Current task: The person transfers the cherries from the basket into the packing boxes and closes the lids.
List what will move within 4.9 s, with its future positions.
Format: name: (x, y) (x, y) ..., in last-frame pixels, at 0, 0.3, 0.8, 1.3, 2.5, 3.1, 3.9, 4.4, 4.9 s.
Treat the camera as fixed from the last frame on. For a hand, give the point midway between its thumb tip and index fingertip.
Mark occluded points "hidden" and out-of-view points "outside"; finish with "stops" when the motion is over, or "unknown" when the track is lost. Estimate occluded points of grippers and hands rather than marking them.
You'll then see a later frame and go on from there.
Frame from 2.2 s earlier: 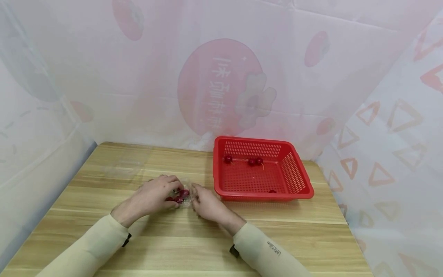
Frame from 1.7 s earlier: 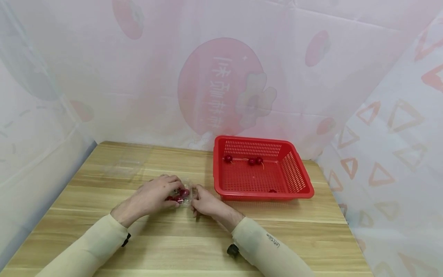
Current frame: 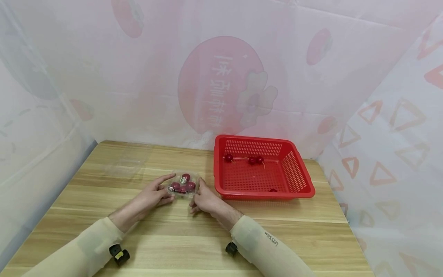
clear plastic box filled with cherries: (183, 185) (183, 184) (184, 182) (184, 183) (184, 182) (184, 179) (177, 168) (173, 160) (167, 153)
left hand: (166, 183) (169, 182) (171, 181) (170, 179) (173, 185) (182, 191) (178, 177) (173, 168) (166, 160)
right hand: (192, 186) (192, 184) (191, 182) (193, 184) (189, 186) (185, 186) (195, 174) (206, 175) (206, 175)

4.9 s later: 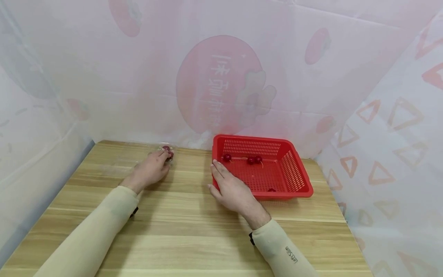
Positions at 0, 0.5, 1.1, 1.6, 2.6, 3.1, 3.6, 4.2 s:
clear plastic box filled with cherries: (165, 153) (160, 149) (158, 150) stops
open clear plastic clamshell box: (125, 160) (125, 160) hidden hidden (124, 157) (125, 154) (142, 155) (163, 160)
left hand: (164, 160) (159, 156) (151, 156) (137, 166) (118, 167) (119, 160) (138, 161) (159, 165)

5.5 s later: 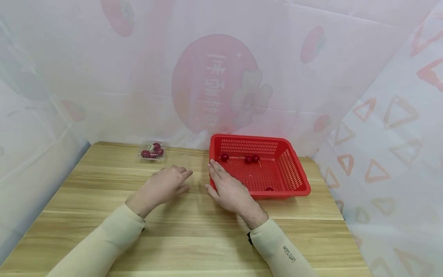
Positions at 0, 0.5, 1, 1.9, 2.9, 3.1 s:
left hand: (185, 179) (173, 176) (169, 181) (169, 185) unknown

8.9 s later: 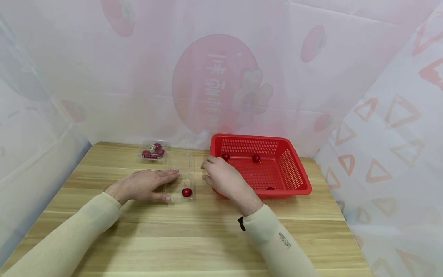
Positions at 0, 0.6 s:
right hand: (198, 173) (221, 171)

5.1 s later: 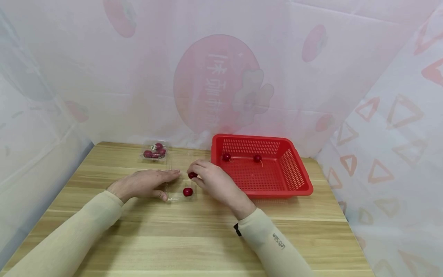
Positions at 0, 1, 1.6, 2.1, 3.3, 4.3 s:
red cherry: (192, 175) (178, 186) (177, 191) stops
right hand: (184, 177) (170, 187) (169, 192) (175, 178) (218, 159) (218, 160)

